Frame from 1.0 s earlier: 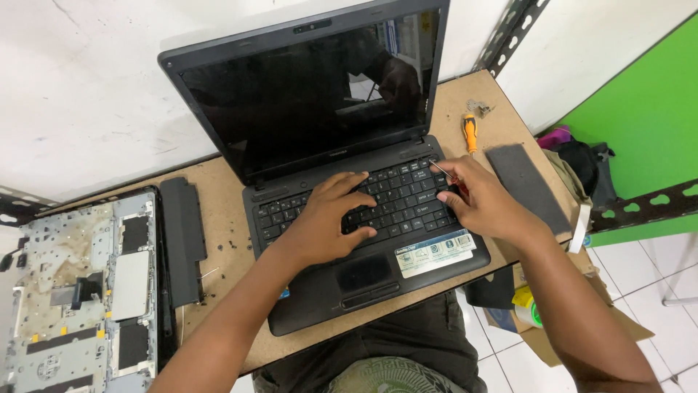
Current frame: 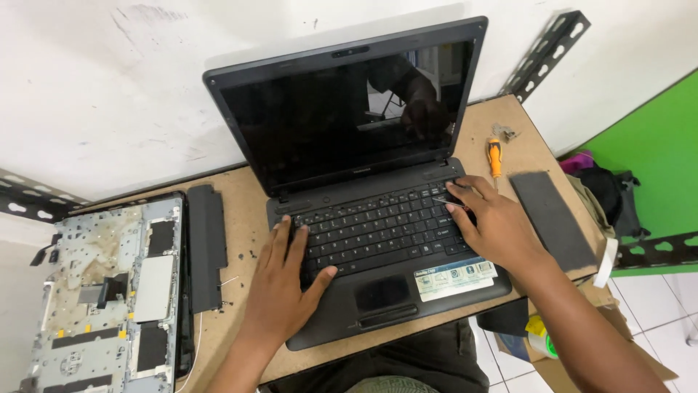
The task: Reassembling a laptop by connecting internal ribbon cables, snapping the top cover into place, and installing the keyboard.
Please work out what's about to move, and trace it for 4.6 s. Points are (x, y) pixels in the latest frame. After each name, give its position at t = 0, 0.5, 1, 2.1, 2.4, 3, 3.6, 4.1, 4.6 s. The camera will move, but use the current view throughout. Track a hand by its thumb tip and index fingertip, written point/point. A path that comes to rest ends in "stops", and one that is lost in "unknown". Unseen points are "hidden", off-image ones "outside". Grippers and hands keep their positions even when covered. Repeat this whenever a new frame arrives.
thin metal pry tool: (446, 202) (438, 197) (436, 198) (428, 206) (440, 224) (447, 255) (455, 260) (433, 215) (435, 208)
left hand: (332, 269)/(305, 227) (340, 264)/(305, 215) (344, 271)/(307, 221) (316, 281)/(305, 234) (317, 281)/(312, 240) (323, 281)/(329, 246) (320, 281)/(330, 249) (367, 255)/(367, 220) (371, 257)/(369, 224)
right hand: (452, 208)/(450, 186) (443, 204)/(438, 186) (442, 205)/(438, 194) (431, 245)/(421, 201) (448, 258)/(432, 217) (454, 257)/(438, 239) (462, 255)/(447, 244) (439, 213)/(437, 203) (443, 208)/(437, 192)

